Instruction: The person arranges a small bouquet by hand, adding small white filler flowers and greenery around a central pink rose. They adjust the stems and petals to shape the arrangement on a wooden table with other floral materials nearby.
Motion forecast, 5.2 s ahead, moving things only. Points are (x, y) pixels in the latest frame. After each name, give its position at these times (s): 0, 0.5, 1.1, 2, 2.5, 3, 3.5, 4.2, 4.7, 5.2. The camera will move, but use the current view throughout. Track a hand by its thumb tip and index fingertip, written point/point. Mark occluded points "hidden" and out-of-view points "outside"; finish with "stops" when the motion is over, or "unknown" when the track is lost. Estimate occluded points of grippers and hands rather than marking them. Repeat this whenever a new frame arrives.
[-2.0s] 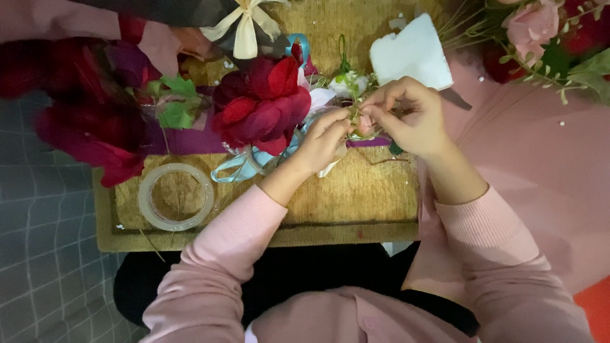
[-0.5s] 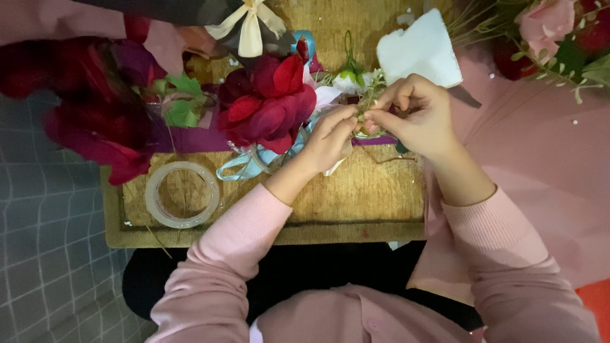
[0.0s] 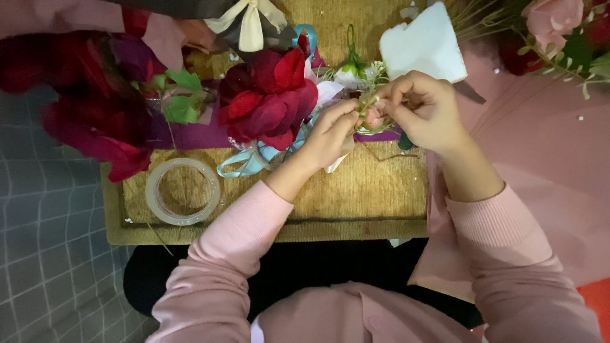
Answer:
peach-pink rose with green filler sprigs: (372, 112) (370, 111) (372, 100) (373, 101) (374, 101) (375, 102) (376, 102) (381, 96) (372, 84) (388, 46)
left hand: (356, 112)/(361, 127) (354, 111)/(358, 124) (358, 108)/(366, 115) (366, 114)/(363, 122) (366, 114)/(365, 121) (365, 113)/(364, 120) (366, 112)/(366, 120) (370, 109)/(368, 115) (366, 97)/(366, 99) (377, 61)/(382, 61)
right hand: (377, 102)/(394, 108) (383, 100)/(388, 93) (408, 76)/(421, 75) (383, 93)/(392, 80) (387, 90)/(396, 86) (395, 87)/(416, 81) (392, 87)/(411, 89) (397, 80)/(422, 88) (385, 81)/(414, 87) (421, 47)/(447, 59)

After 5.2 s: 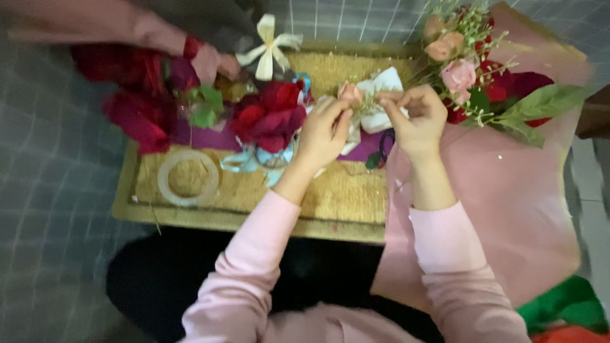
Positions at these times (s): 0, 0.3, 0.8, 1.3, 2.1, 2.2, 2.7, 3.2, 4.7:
peach-pink rose with green filler sprigs: (356, 98) (355, 87) (356, 103) (357, 106) (346, 89) (358, 86) (386, 74) (392, 75) (379, 89)
left hand: (349, 109)/(353, 108) (352, 105)/(354, 102) (349, 128)/(354, 121) (353, 125)/(357, 120) (346, 109)/(349, 103) (362, 110)/(362, 102) (374, 105)/(376, 96) (375, 99)/(379, 91) (363, 102)/(364, 102)
right hand: (382, 98)/(403, 106) (380, 91)/(407, 95) (378, 109)/(410, 118) (375, 105)/(402, 109) (360, 102)/(381, 92) (368, 95)/(394, 88) (407, 89)/(438, 86) (408, 90)/(455, 91) (412, 97)/(430, 91)

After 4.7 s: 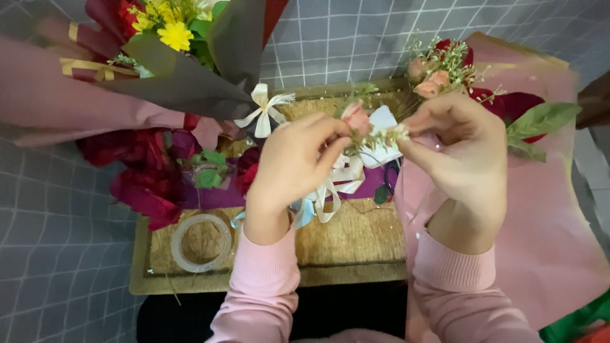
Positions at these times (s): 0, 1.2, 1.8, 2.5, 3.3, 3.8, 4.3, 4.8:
peach-pink rose with green filler sprigs: (363, 127) (362, 122) (362, 115) (370, 112) (372, 118) (362, 120) (358, 117) (364, 116)
left hand: (349, 139)/(351, 139) (347, 137)/(352, 138) (347, 132)/(352, 130) (355, 131)/(356, 128) (356, 136)/(359, 134) (341, 128)/(343, 127) (340, 131)/(343, 128) (348, 136)/(350, 134)
right hand: (396, 133)/(412, 127) (381, 119)/(394, 117) (379, 119)/(402, 113) (397, 108)/(428, 117) (398, 117)/(450, 123) (391, 140)/(402, 121) (397, 133)/(406, 112) (393, 120)/(423, 122)

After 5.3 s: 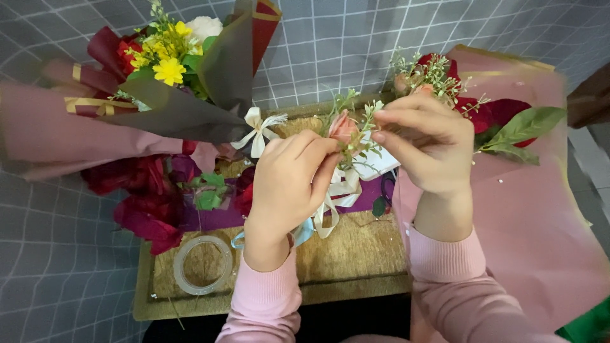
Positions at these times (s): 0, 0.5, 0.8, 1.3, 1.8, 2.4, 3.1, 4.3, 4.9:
right hand: (373, 133)/(376, 117) (377, 126)/(380, 120) (381, 130)/(378, 119) (386, 123)/(398, 103) (380, 131)/(409, 121) (390, 137)/(406, 144) (366, 156)/(413, 158) (372, 144)/(391, 133) (371, 145)/(394, 132)

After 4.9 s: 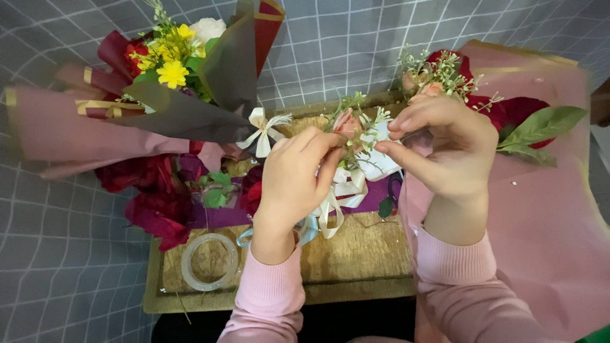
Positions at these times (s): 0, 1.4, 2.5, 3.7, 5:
peach-pink rose with green filler sprigs: (354, 130) (377, 83) (355, 85) (354, 123) (361, 79)
left hand: (339, 150)/(342, 144) (337, 118)/(345, 111) (325, 129)/(323, 113) (316, 146)/(303, 108) (329, 157)/(324, 145)
right hand: (378, 143)/(402, 129) (383, 136)/(389, 131) (340, 125)/(344, 124) (344, 144)/(331, 128) (361, 97)/(362, 118)

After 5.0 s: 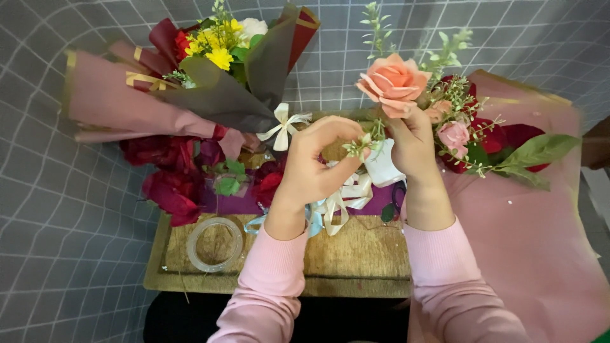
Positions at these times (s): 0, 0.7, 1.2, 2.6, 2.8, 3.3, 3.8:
peach-pink rose with green filler sprigs: (395, 92) (394, 115) (384, 149) (398, 109) (396, 112) (404, 104) (379, 105)
left hand: (364, 152)/(362, 141) (348, 171)/(337, 130) (360, 145)/(363, 113) (372, 159)/(374, 136) (362, 163)/(353, 146) (376, 183)/(372, 147) (329, 129)/(325, 125)
right hand: (387, 110)/(386, 128) (380, 124)/(381, 95) (378, 121)/(380, 108) (390, 114)/(391, 115) (399, 121)/(397, 111) (407, 118)/(397, 109) (384, 127)/(374, 137)

